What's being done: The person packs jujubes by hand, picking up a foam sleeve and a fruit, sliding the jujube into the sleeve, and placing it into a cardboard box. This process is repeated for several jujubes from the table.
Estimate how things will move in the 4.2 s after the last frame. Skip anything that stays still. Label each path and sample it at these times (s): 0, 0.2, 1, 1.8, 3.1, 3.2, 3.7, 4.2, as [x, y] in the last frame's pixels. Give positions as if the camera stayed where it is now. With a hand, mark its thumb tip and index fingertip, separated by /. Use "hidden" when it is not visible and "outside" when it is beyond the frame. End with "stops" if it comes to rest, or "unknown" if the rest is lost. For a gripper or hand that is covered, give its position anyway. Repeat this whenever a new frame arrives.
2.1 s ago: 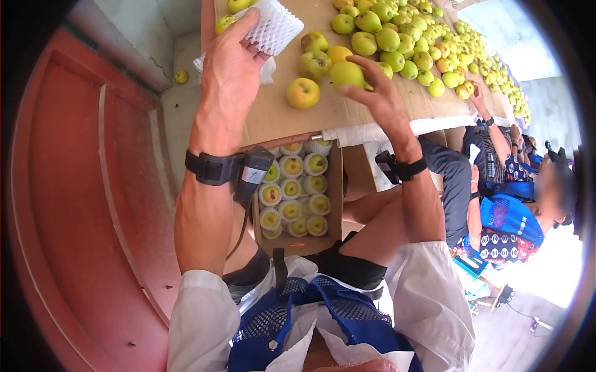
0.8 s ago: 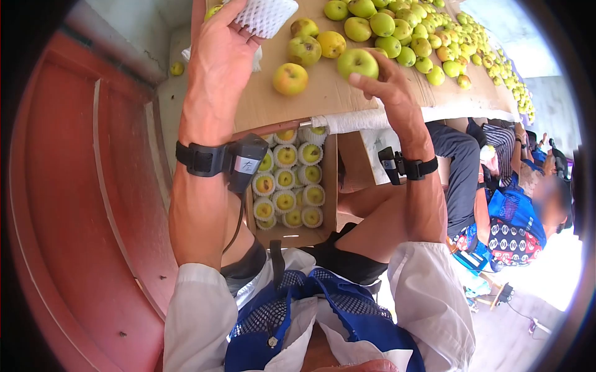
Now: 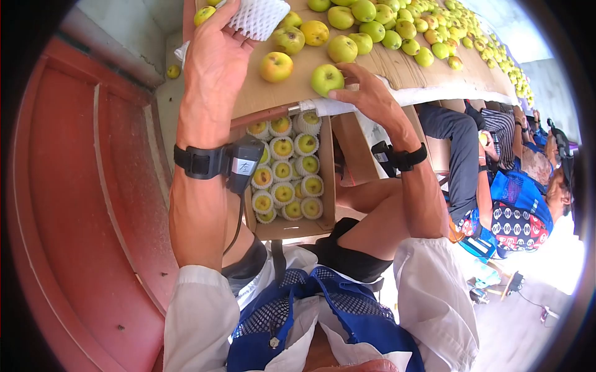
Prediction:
large green jujube: [327, 80] [327, 82] hidden [331, 92] [331, 92] [331, 92] [328, 79] [330, 83]
white foam net sleeve: [258, 17] [241, 17] [320, 108] [315, 163] [334, 99] [338, 93] [330, 79] [331, 85]
left hand: outside outside [304, 96]/[325, 88] [306, 151]/[324, 142] [308, 87]/[315, 88] [313, 83]/[318, 85] [313, 72]/[314, 75] [310, 72]/[302, 75]
right hand: [333, 93]/[340, 67] [335, 94]/[345, 69] [357, 75]/[313, 78] [341, 157]/[308, 144] [354, 86]/[344, 85] [355, 81]/[347, 80] [339, 61]/[343, 55] [345, 67]/[347, 63]

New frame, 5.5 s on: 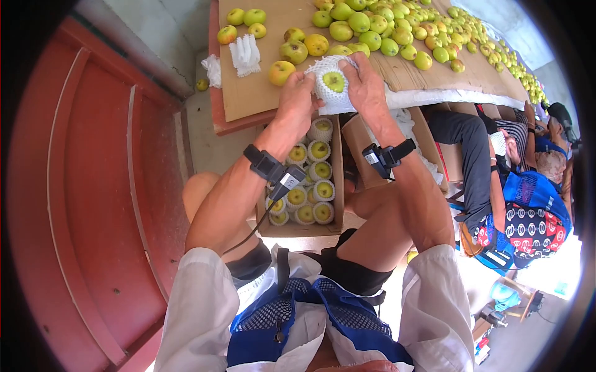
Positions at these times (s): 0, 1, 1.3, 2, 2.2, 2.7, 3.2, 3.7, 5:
large green jujube: [333, 82] [331, 78] [331, 77] [330, 74] [338, 77] [353, 83] [344, 93] [345, 86] [316, 58]
white foam net sleeve: [332, 82] [330, 80] [329, 79] [330, 78] [338, 81] [354, 89] [349, 96] [348, 92] [319, 64]
left hand: [312, 74]/[315, 75] [310, 74]/[315, 76] [308, 77]/[316, 74] [307, 76]/[318, 75] [314, 82]/[318, 77] [331, 87]/[335, 75] [337, 87]/[340, 91] [329, 82]/[344, 78] [303, 60]/[310, 55]
right hand: [342, 63]/[349, 62] [345, 60]/[349, 57] [343, 58]/[348, 56] [342, 56]/[344, 55] [347, 57]/[348, 57] [357, 61]/[352, 64] [345, 62]/[345, 59] [350, 57]/[352, 43] [352, 65]/[349, 66]

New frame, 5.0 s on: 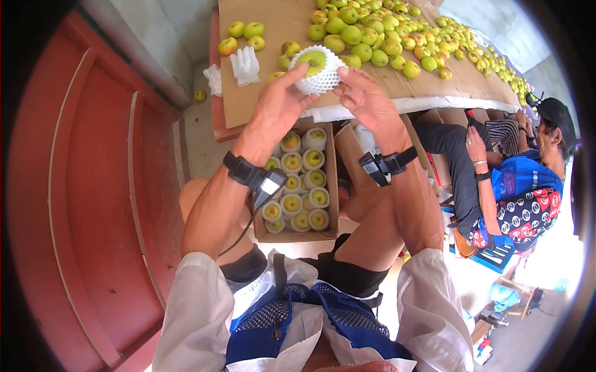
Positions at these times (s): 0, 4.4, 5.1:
large green jujube: [313, 66] [301, 221] [301, 221]
white foam net sleeve: [316, 71] [301, 221] [301, 221]
left hand: [302, 67]/[308, 64] [207, 63]/[212, 60] [206, 60]/[208, 56]
right hand: [344, 72]/[343, 73] [286, 175]/[280, 163] [310, 62]/[309, 58]

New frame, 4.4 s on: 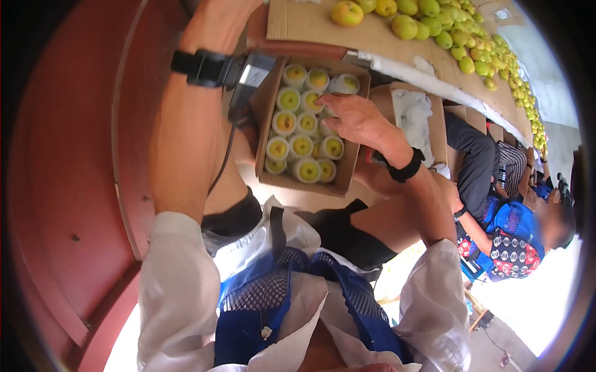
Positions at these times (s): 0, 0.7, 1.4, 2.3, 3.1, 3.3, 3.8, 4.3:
right hand: [329, 121]/[324, 103] [415, 14]/[412, 10] [391, 3]/outside [411, 4]/[410, 2] [428, 8]/[424, 3] [420, 7]/[413, 2] [441, 6]/[453, 3] [422, 11]/outside

